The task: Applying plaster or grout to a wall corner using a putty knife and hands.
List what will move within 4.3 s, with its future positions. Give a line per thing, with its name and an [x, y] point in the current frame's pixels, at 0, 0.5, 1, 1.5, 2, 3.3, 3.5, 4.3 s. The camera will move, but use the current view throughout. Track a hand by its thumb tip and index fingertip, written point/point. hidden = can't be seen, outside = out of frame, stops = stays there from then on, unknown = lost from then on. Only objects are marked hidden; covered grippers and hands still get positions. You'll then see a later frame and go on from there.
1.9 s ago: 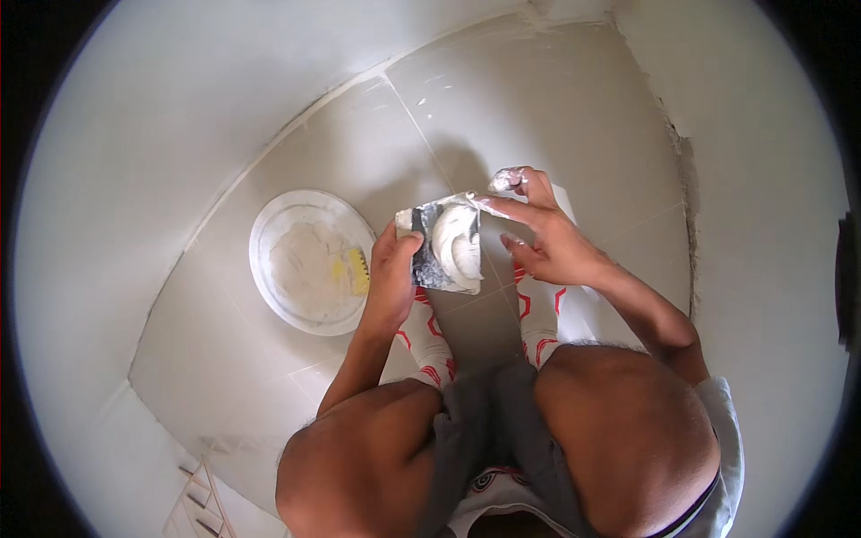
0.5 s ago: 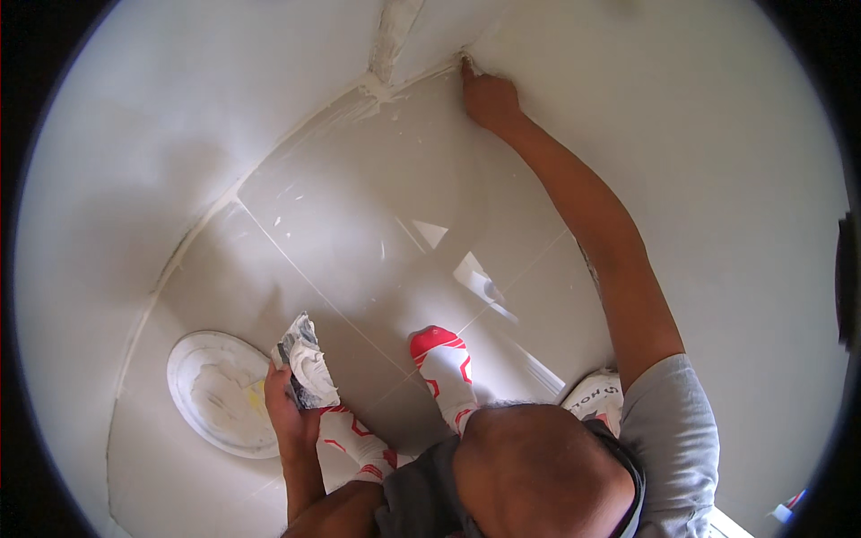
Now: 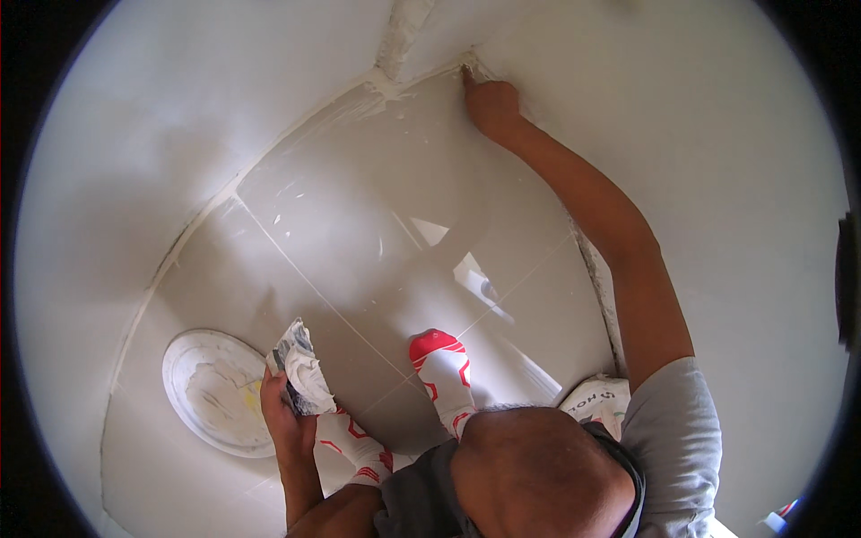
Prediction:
wide metal putty knife: [301, 369] [295, 367] [308, 358] [320, 358] [293, 357] stops
left hand: [278, 375]/[286, 347] [271, 375]/[278, 344] [279, 365]/[289, 340] [295, 359]/[301, 334] [267, 362]/[276, 338] stops
right hand: [479, 95]/[469, 67] [474, 87]/[473, 69] [444, 141]/[427, 118] [380, 344]/[338, 335] [436, 165]/[429, 126] [474, 87]/[465, 62] [470, 91]/[466, 62] [476, 81]/[475, 69]

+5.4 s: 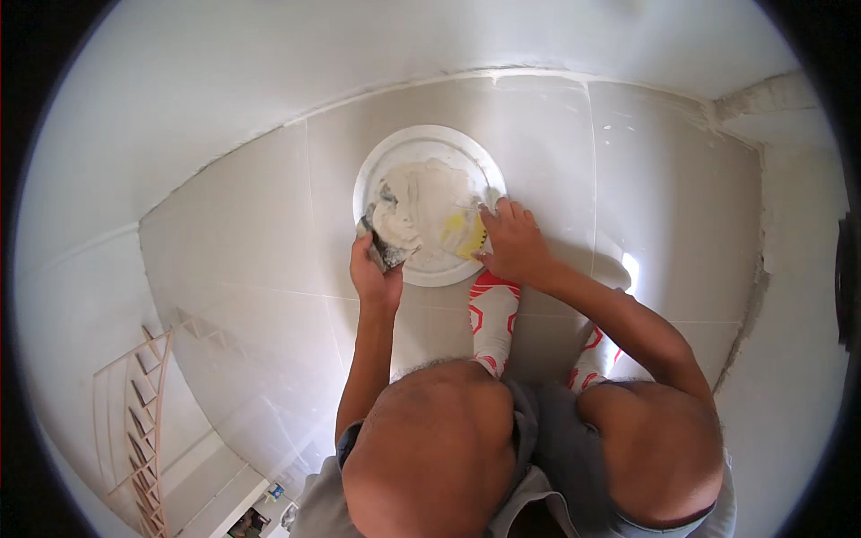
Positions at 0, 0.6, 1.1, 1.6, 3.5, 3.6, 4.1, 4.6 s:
wide metal putty knife: [390, 229] [454, 186] [507, 190] [562, 198] [528, 195] [528, 194] [537, 201] [525, 181]
small yellow plastic scraper: [464, 233] [541, 220] [583, 223] [640, 233] [757, 156] [756, 155] [674, 145] [592, 176]
left hand: [367, 234]/[379, 217] [437, 208]/[431, 187] [501, 232]/[514, 224] [539, 180]/[548, 165] [504, 179]/[515, 166] [503, 177]/[514, 165] [511, 182]/[524, 173] [500, 167]/[512, 163]
right hand: [483, 252]/[486, 212] [549, 230]/[545, 210] [582, 231]/[582, 211] [642, 264]/[637, 237] [741, 169]/[743, 170] [739, 167]/[742, 167] [698, 178]/[695, 169] [634, 210]/[617, 191]

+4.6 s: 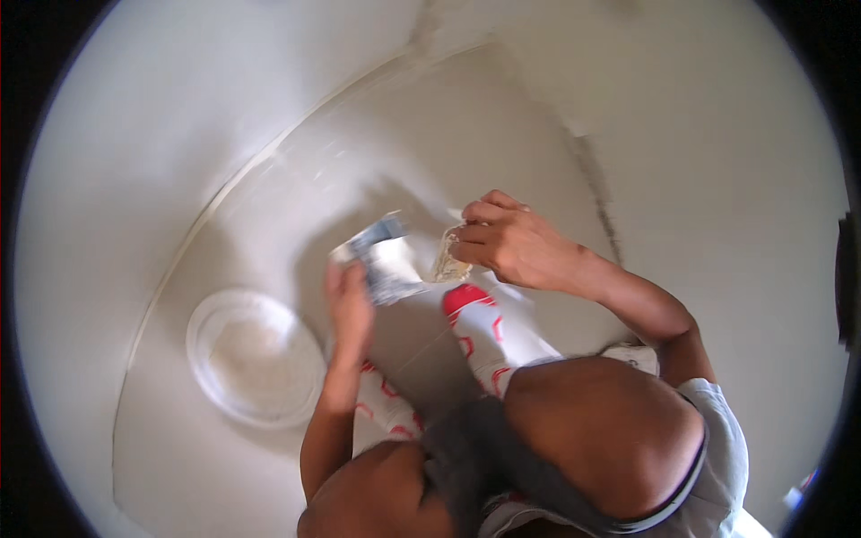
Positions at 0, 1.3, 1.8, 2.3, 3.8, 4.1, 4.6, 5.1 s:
wide metal putty knife: [381, 261] [320, 293] [334, 286] [343, 279] [265, 339] [265, 340] [271, 325] [344, 290]
small yellow plastic scraper: [453, 253] [549, 98] [375, 308] [387, 289] [459, 25] [462, 8] [541, 100] [403, 240]
left hand: [354, 263]/[360, 250] [294, 304]/[298, 280] [309, 300]/[324, 292] [321, 283]/[327, 265] [231, 348]/[240, 319] [233, 349]/[242, 324] [233, 335]/[244, 309] [305, 302]/[324, 293]
right hand: [490, 249]/[470, 240] [524, 112]/[526, 109] [429, 311]/[393, 295] [448, 286]/[403, 283] [485, 31]/[469, 22] [489, 16]/[484, 13] [563, 111]/[563, 112] [471, 285]/[408, 240]

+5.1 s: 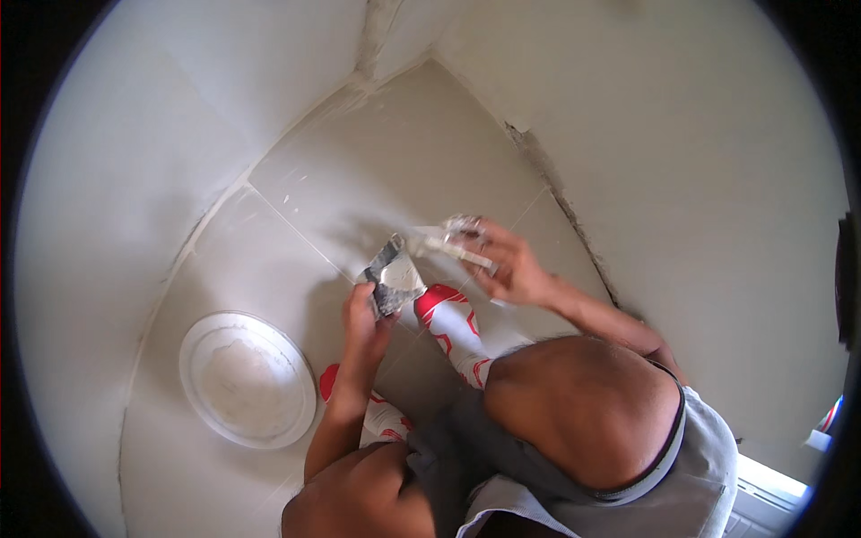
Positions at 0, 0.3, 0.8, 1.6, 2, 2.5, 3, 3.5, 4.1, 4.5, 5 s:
wide metal putty knife: [394, 277] [363, 276] [333, 287] [298, 301] [304, 299] [368, 279] [338, 287] [328, 294] [348, 256] [285, 284] [288, 293]
small yellow plastic scraper: [451, 247] [447, 259] [430, 280] [488, 133] [496, 133] [441, 234] [440, 95] [429, 80] [418, 243] [461, 75] [435, 66]
left hand: [368, 284]/[378, 279] [329, 281]/[333, 268] [318, 292]/[320, 275] [280, 307]/[279, 285] [280, 306]/[281, 286] [343, 283]/[351, 272] [316, 290]/[320, 265] [305, 298]/[308, 274] [318, 271]/[314, 260] [261, 299]/[256, 278] [266, 307]/[262, 287]
right hand: [479, 269]/[457, 247] [478, 284]/[456, 265] [462, 288]/[447, 276] [495, 134]/[490, 132] [504, 130]/[500, 126] [452, 258]/[445, 238] [457, 109]/[447, 96] [450, 93]/[441, 81] [444, 250]/[424, 242] [466, 92]/[468, 85] [441, 84]/[442, 80]

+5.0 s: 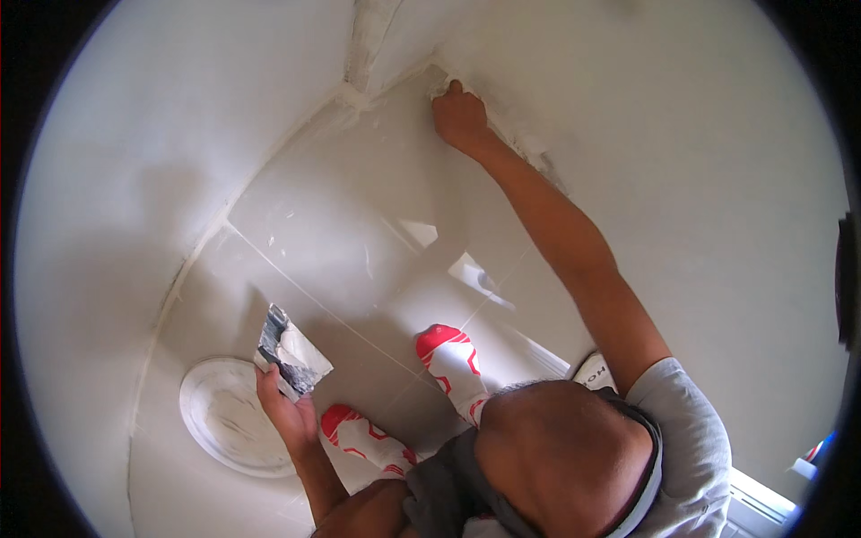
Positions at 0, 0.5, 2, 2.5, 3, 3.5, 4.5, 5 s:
wide metal putty knife: [291, 354] [288, 358] [350, 325] [303, 342] [301, 355] [309, 353] [344, 363] [265, 346]
small yellow plastic scraper: [443, 89] [439, 91] [386, 328] [524, 160] [498, 128] [531, 143] [388, 337] [544, 170]
left hand: [269, 368]/[268, 347] [268, 373]/[266, 350] [326, 333]/[330, 319] [280, 352]/[283, 334] [274, 368]/[277, 349] [283, 361]/[290, 340] [324, 396]/[321, 376] [256, 383]/[253, 367]
right hand: [451, 110]/[453, 105] [460, 101]/[459, 98] [426, 343]/[396, 335] [529, 184]/[527, 169] [497, 150]/[500, 143] [522, 168]/[522, 161] [406, 352]/[391, 332] [538, 199]/[538, 190]

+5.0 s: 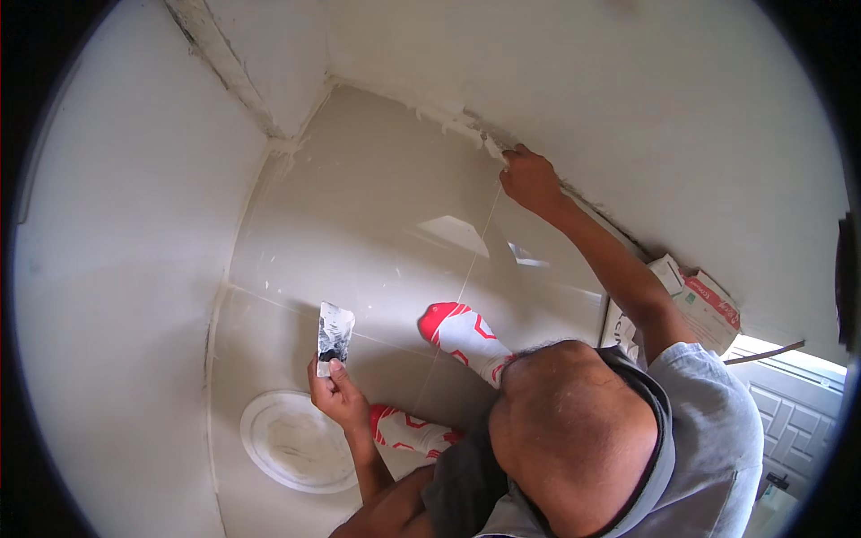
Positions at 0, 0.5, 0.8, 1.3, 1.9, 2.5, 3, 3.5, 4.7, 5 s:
wide metal putty knife: [334, 336] [334, 343] [338, 340] [359, 333] [341, 319] [322, 341] [318, 342] [323, 344] [236, 384] [219, 417]
small yellow plastic scraper: [500, 155] [489, 159] [502, 158] [394, 322] [434, 269] [517, 158] [496, 154] [395, 106] [302, 326] [264, 380]
left hand: [332, 363]/[328, 354] [328, 368]/[330, 366] [327, 367]/[323, 357] [343, 344]/[352, 331] [316, 332]/[316, 318] [293, 350]/[291, 339] [294, 351]/[295, 335] [296, 353]/[298, 337] [228, 397]/[228, 383] [202, 430]/[197, 414]
right hand: [504, 178]/[502, 171] [502, 183]/[503, 177] [506, 176]/[508, 170] [439, 318]/[407, 312] [472, 262]/[441, 262] [524, 185]/[527, 172] [517, 179]/[515, 169] [416, 103]/[407, 101] [329, 339]/[306, 333] [268, 396]/[257, 382]

